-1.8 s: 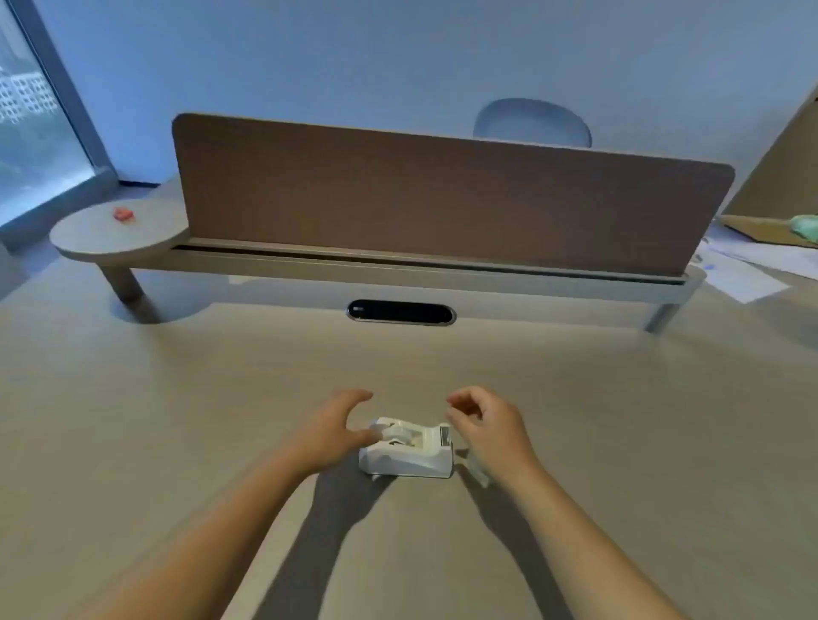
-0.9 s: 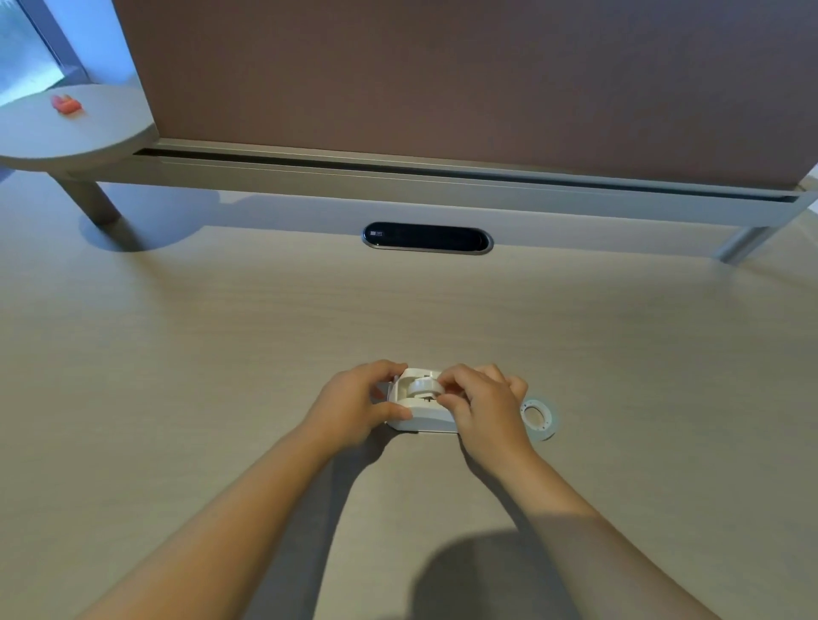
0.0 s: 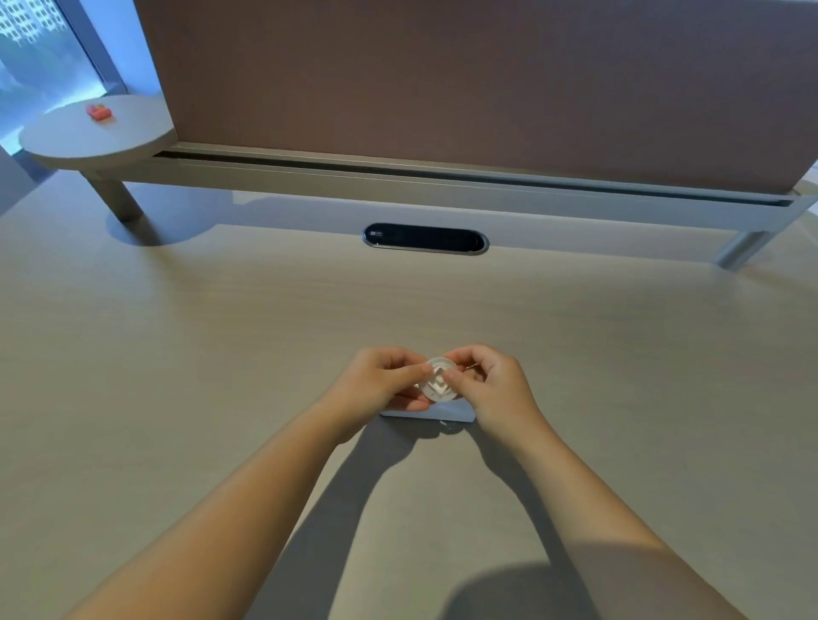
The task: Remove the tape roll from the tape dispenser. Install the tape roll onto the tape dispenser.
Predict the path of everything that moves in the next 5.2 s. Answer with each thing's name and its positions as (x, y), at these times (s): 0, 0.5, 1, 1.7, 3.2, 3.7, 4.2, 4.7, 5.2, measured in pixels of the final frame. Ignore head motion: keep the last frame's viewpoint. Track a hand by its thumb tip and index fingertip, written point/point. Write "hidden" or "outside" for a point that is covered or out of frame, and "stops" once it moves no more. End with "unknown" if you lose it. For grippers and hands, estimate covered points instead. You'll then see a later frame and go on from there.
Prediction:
thin white tape roll: (440, 380) (451, 421) (460, 469) hidden (464, 455) stops
pale blue tape roll: (519, 409) (519, 409) (519, 409) (520, 416) (442, 426) (445, 435) (460, 452) (455, 445) (452, 448)
small white dispenser spindle: (438, 381) (418, 384) (421, 480) (583, 481) (453, 463) (448, 479) (462, 498) (455, 489) (451, 492)
left hand: (433, 368)/(443, 373) (418, 376)/(415, 377) (422, 453)/(422, 463) (516, 438)/(513, 419) (428, 431)/(451, 444) (431, 437)/(456, 448) (469, 474)/(467, 478) (458, 462)/(467, 467) (456, 463)/(464, 470)
right hand: (435, 365)/(437, 364) (454, 398)/(444, 384) (453, 454)/(455, 422) (577, 470)/(582, 437) (447, 452)/(452, 429) (451, 454)/(453, 434) (478, 448)/(463, 465) (463, 448)/(461, 469) (459, 448)/(458, 472)

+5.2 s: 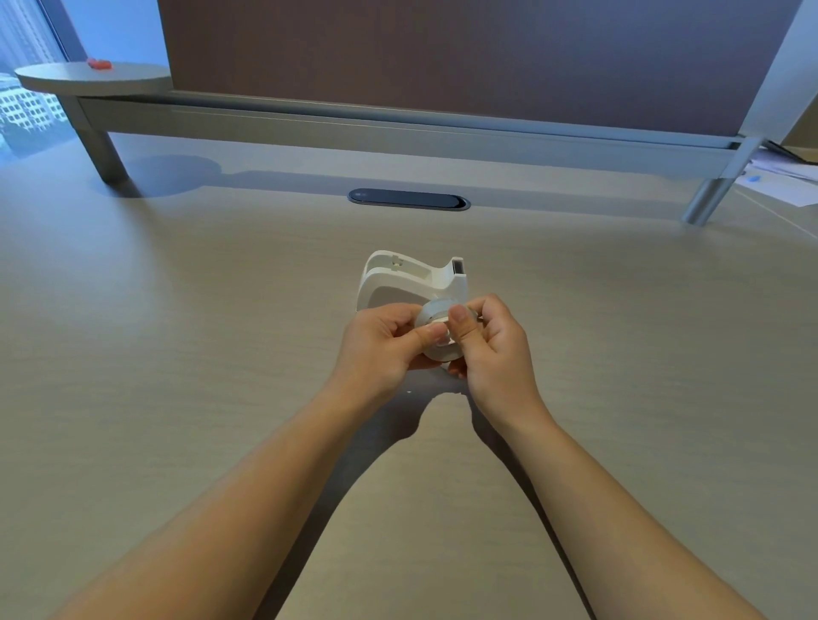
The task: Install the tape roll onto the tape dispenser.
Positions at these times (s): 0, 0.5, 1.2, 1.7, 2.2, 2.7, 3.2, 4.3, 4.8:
pale blue tape roll: (442, 329) (428, 315) (420, 316) (386, 241) (405, 258) stops
small white dispenser spindle: (442, 331) (423, 308) (421, 322) (384, 243) (397, 266) stops
left hand: (447, 320)/(456, 322) (423, 294)/(437, 313) (416, 297)/(429, 300) (379, 216)/(385, 220) (396, 245)/(399, 246) (393, 244)/(397, 254) (397, 239)/(400, 244) (371, 252)/(379, 253) (385, 254)/(378, 253)
right hand: (449, 299)/(449, 320) (469, 297)/(453, 282) (431, 306)/(421, 303) (424, 259)/(436, 229) (409, 287)/(416, 256) (406, 289)/(417, 258) (417, 235)/(413, 235) (441, 270)/(436, 280) (416, 224)/(436, 256)

